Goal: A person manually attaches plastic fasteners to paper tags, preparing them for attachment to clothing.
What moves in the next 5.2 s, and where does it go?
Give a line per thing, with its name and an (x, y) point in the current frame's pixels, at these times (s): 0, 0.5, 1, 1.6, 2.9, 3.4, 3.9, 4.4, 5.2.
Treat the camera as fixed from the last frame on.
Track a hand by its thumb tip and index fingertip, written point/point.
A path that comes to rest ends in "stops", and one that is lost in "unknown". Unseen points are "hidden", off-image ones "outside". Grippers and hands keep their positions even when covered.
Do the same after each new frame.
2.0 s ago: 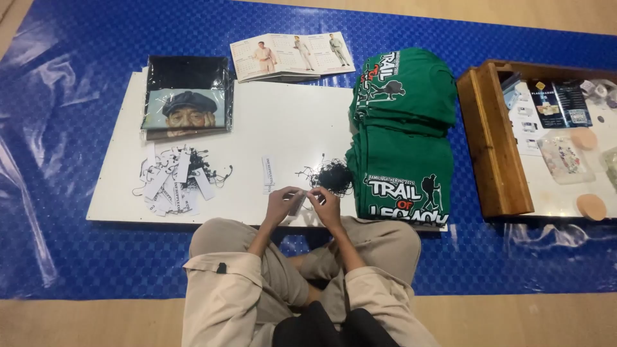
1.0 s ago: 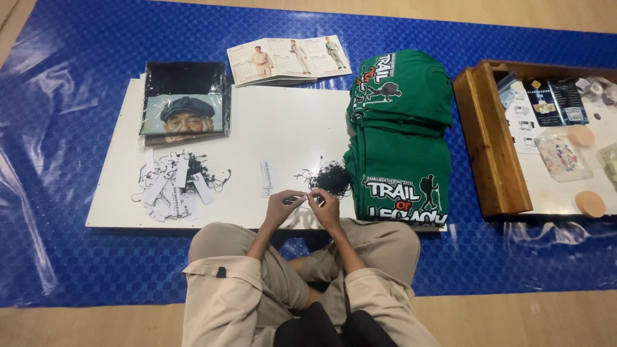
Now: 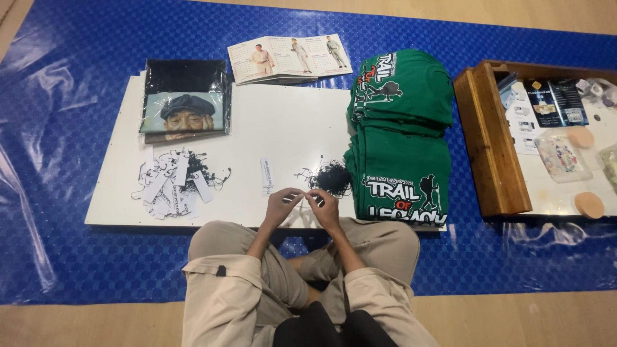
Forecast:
white paper tag: (297, 205) (303, 205) (314, 199) (315, 193) (299, 201) (297, 205) (296, 206) (296, 207) (289, 214)
black string fastener: (305, 195) (302, 195) (294, 187) (291, 180) (305, 192) (305, 194) (304, 193) (304, 194) (293, 195)
left hand: (305, 195)/(304, 192) (302, 195)/(301, 193) (274, 178)/(275, 178) (257, 176)/(260, 176) (303, 191)/(302, 189) (305, 196)/(302, 190) (304, 196)/(301, 190) (305, 196)/(301, 191) (300, 191)/(300, 191)
right hand: (305, 194)/(306, 194) (303, 195)/(304, 194) (307, 194)/(307, 192) (322, 187)/(322, 183) (310, 192)/(311, 187) (307, 194)/(308, 189) (306, 195)/(307, 190) (305, 196)/(306, 191) (290, 210)/(292, 207)

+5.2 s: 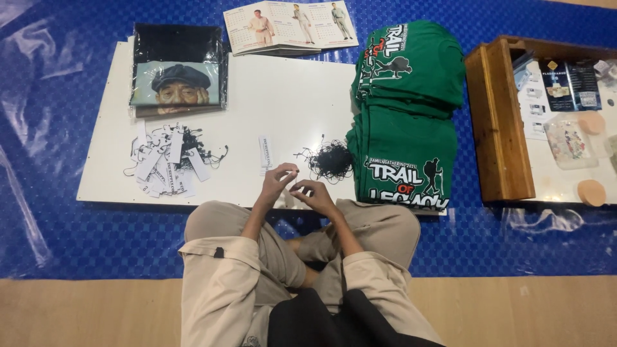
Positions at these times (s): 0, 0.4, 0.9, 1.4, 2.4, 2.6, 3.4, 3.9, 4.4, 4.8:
white paper tag: (288, 196) (296, 193) hidden hidden (189, 169) stops
black string fastener: hidden hidden hidden hidden (324, 173) (324, 175) (314, 174) (308, 175) stops
left hand: (300, 172)/(300, 172) (277, 160)/(280, 161) (211, 128)/(208, 128) (181, 148)/(182, 144) (258, 164)/(261, 160) (269, 171)/(273, 169) (309, 186)/(312, 170) (309, 182)/(310, 171) stops
right hand: (289, 192)/(291, 188) (292, 192)/(292, 188) (318, 175)/(319, 166) (321, 176)/(328, 163) (323, 179)/(324, 169) (324, 176)/(324, 171) (315, 175)/(315, 174) (305, 177)/(306, 175) (309, 176)/(313, 165) (306, 182)/(312, 170)

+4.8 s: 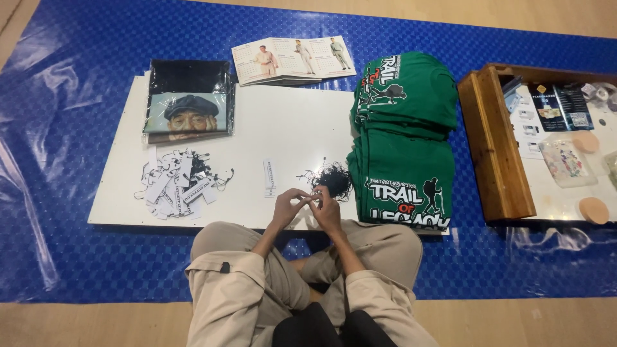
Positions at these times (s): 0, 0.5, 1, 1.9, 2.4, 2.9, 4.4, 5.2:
black string fastener: (311, 198) (308, 195) (302, 188) (292, 181) hidden hidden (313, 194) (313, 193)
left hand: (310, 199)/(310, 194) (307, 191)/(303, 188) (283, 178)/(279, 178) (257, 174)/(254, 177) (276, 178)/(270, 178) (277, 179)/(272, 179) (268, 185)/(261, 178) (269, 186)/(257, 178)
right hand: (308, 202)/(313, 190) (309, 201)/(309, 196) (316, 197)/(314, 193) (322, 187)/(323, 187) (350, 186)/(352, 180) (318, 206)/(316, 192) (320, 193)/(322, 186) (322, 187)/(323, 187)

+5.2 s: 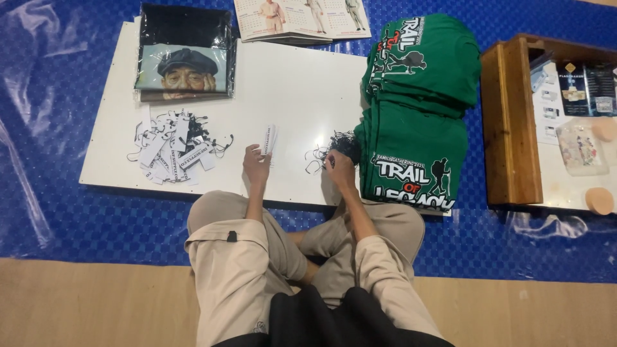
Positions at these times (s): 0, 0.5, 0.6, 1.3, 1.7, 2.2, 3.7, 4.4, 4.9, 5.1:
black string fastener: (315, 165) (316, 165) (315, 165) (314, 161) (309, 167) (297, 155) (308, 175) (309, 169) (305, 168) (304, 169)
left hand: (269, 154)/(258, 146) (268, 159)/(257, 148) (271, 157)/(262, 145) (307, 178)/(308, 172) (312, 167)/(310, 164) (268, 145)/(273, 145) (304, 169)/(300, 165) (304, 173)/(305, 164) (303, 172)/(303, 160) (296, 165)/(298, 158)
right hand: (326, 159)/(327, 159) (326, 163)/(325, 159) (324, 163)/(324, 159) (339, 151)/(339, 147) (312, 178)/(308, 167) (319, 159)/(315, 158) (317, 168)/(317, 162) (313, 166)/(311, 159) (308, 170)/(304, 165) (307, 170)/(305, 167)

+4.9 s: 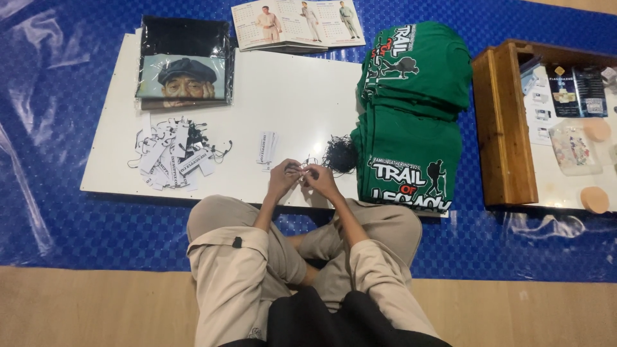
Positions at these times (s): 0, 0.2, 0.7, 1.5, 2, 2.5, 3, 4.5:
left hand: (300, 175)/(300, 164) (294, 169)/(296, 163) (273, 162)/(267, 151) (270, 162)/(260, 152) (267, 162)/(258, 153) (287, 167)/(288, 162) (298, 175)/(300, 170) (295, 163)/(296, 163)
right hand: (305, 174)/(301, 169) (305, 173)/(303, 171) (305, 175)/(304, 173) (303, 175)/(302, 174) (310, 172)/(310, 169) (299, 176)/(299, 173) (299, 169)/(300, 173) (311, 168)/(310, 155)

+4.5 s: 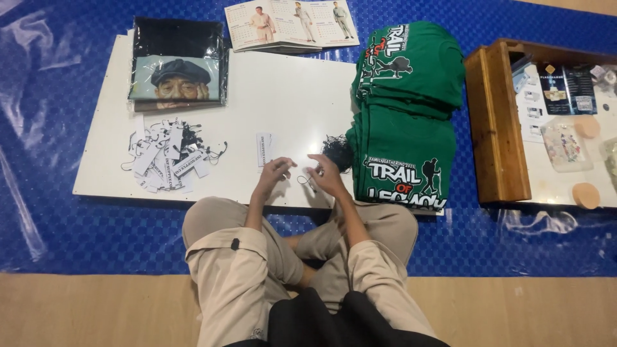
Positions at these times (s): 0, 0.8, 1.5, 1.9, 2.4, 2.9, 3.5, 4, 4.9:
white paper tag: (263, 148) (263, 148) (263, 148) (263, 148) (264, 147) (263, 141) (271, 144) (284, 154) (282, 153)
left hand: (293, 163)/(293, 163) (298, 170)/(294, 168) (275, 161)/(275, 156) (263, 156)/(256, 156) (264, 157)/(255, 155) (262, 153)/(259, 154) (276, 157)/(264, 145) (287, 167)/(274, 142) (288, 167)/(280, 146)
right hand: (308, 168)/(307, 155) (299, 169)/(298, 171) (306, 171)/(302, 166) (303, 175)/(301, 171) (303, 178)/(304, 177) (303, 173)/(305, 174) (316, 160)/(320, 152) (316, 161)/(316, 150) (313, 160)/(317, 156)

